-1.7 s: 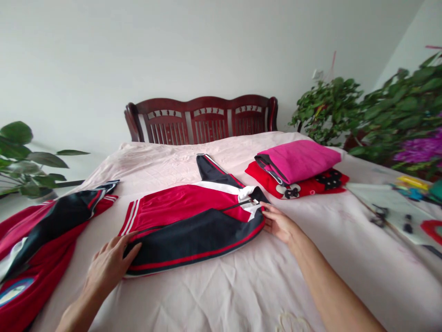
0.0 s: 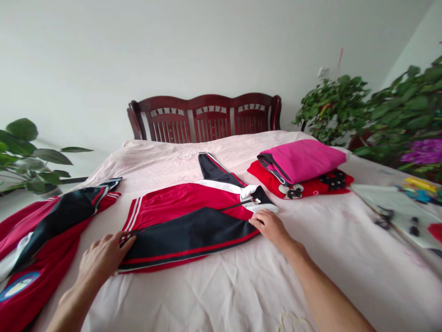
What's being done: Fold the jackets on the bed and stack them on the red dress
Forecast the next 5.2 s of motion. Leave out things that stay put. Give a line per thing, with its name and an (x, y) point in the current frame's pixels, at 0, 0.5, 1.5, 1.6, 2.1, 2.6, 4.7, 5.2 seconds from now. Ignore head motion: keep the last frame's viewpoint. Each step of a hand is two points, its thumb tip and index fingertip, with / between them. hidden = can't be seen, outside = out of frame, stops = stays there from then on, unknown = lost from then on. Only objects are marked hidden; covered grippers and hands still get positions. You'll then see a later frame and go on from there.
right hand: (250, 218)/(252, 223) (252, 215)/(253, 221) (254, 213)/(257, 217) (254, 212)/(257, 217) (255, 209)/(254, 210) (216, 222)/(212, 208) (241, 187)/(240, 188) (231, 183)/(236, 184)

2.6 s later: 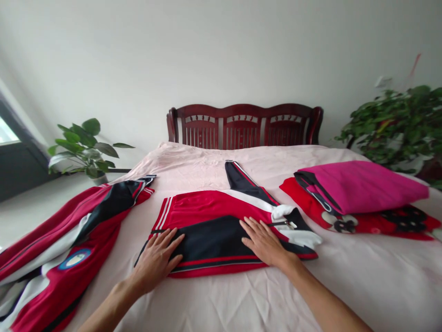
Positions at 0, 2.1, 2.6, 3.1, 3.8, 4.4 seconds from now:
left hand: (180, 254)/(185, 235) (163, 222)/(170, 220) (193, 227)/(198, 220) (195, 227)/(197, 225) (238, 210)/(232, 200) (181, 200)/(183, 190)
right hand: (244, 239)/(239, 223) (273, 206)/(270, 205) (261, 198)/(266, 200) (248, 188)/(243, 187) (270, 238)/(271, 241) (276, 214)/(272, 215)

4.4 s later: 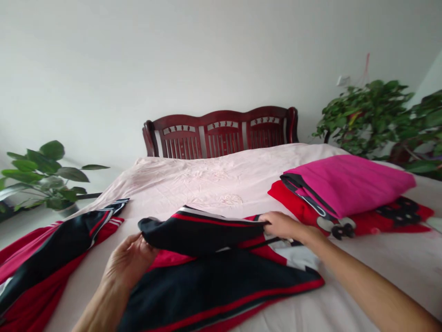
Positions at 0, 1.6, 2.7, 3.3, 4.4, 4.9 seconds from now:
right hand: (268, 229)/(263, 230) (264, 211)/(262, 209) (225, 249)/(222, 232) (235, 254)/(239, 233) (256, 260)/(255, 243) (257, 259)/(256, 244)

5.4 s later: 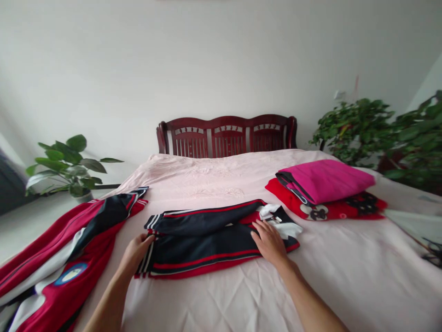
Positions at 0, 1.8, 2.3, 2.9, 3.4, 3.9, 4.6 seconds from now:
red, navy and white track jacket: (218, 238) (200, 246) (202, 243) stops
right hand: (254, 231)/(253, 222) (256, 216)/(261, 217) (258, 208)/(257, 205) (263, 215)/(263, 211) (265, 216)/(263, 203) (264, 217)/(261, 211) (218, 224)/(215, 224)

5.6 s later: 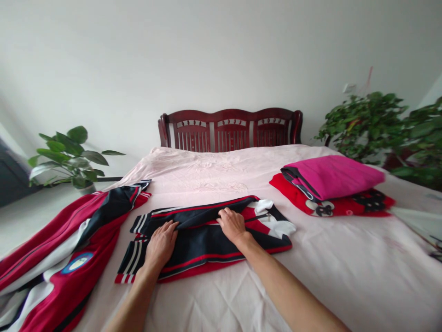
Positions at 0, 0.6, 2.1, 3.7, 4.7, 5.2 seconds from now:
red, navy and white track jacket: (209, 238) (208, 237) (212, 234) (207, 237) (237, 232) (237, 232)
left hand: (175, 230)/(178, 222) (172, 234)/(178, 222) (183, 240)/(190, 227) (144, 226)/(143, 226) (226, 213)/(228, 209) (217, 236)/(217, 221)
right hand: (219, 219)/(220, 218) (237, 227)/(234, 230) (238, 209)/(241, 199) (218, 231)/(216, 218) (231, 205)/(220, 208) (229, 213)/(228, 203)

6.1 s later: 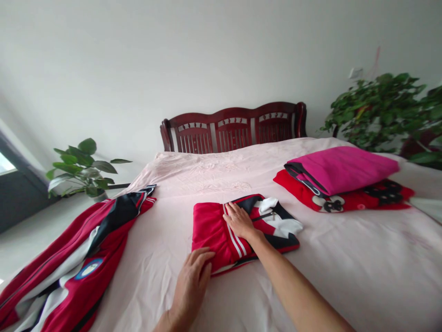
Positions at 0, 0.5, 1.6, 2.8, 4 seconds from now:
red, navy and white track jacket: (240, 232) (240, 234) (230, 240) (236, 242) (236, 243)
left hand: (210, 263)/(215, 254) (210, 233)/(211, 232) (231, 230)/(230, 219) (273, 308)/(274, 264) (207, 246)/(202, 235)
right hand: (225, 217)/(224, 207) (224, 216)/(227, 205) (239, 204)/(224, 215) (218, 217)/(215, 207) (241, 224)/(241, 224)

